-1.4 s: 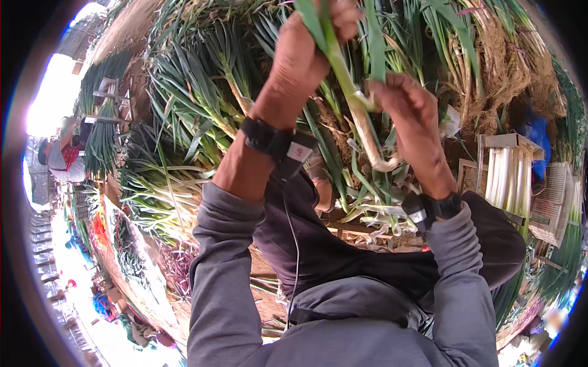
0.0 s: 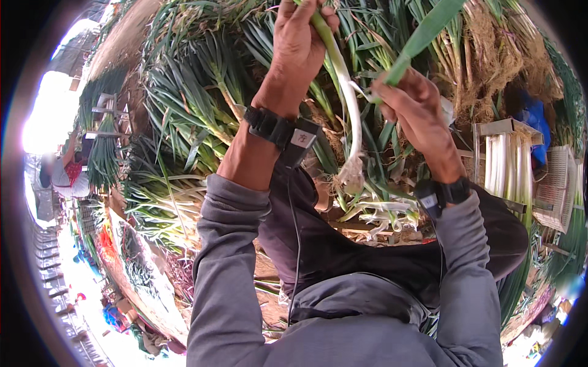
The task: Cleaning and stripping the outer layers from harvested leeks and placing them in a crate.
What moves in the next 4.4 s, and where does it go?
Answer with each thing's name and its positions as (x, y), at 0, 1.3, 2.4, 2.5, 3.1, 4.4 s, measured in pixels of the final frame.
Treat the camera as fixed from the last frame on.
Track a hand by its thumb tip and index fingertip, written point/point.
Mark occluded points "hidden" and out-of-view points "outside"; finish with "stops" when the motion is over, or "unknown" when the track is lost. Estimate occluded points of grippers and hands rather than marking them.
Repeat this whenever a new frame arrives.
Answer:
leek with curved white stem: (342, 73) (313, 60) (291, 56) (289, 57) (308, 52) (160, 184)
left hand: outside (261, 10)/(266, 12) (225, 11)/(228, 12) (223, 12)/(227, 14) outside (142, 197)/(136, 189)
right hand: (380, 93)/(376, 92) (368, 152)/(367, 135) (340, 143)/(340, 134) (344, 147)/(342, 139) (341, 129)/(350, 140) (381, 151)/(385, 148)

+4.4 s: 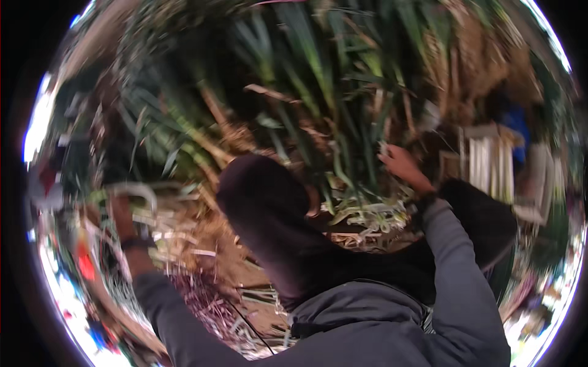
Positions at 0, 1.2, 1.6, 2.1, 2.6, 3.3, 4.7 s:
thick straight leek with roots: hidden (315, 93) (315, 93) (315, 93) (315, 93) (311, 95) (328, 58)
left hand: (112, 205)/(106, 196) (305, 28)/(321, 28) (298, 34)/(315, 36) (285, 39)/(309, 41) (275, 41)/(299, 42) (269, 36)/(297, 32) (271, 30)/(295, 26)
right hand: (374, 155)/(377, 152) (373, 125)/(372, 124) (338, 148)/(343, 142) (333, 191)/(336, 190) (359, 134)/(351, 123) (329, 159)/(338, 152) (362, 101)/(354, 103)

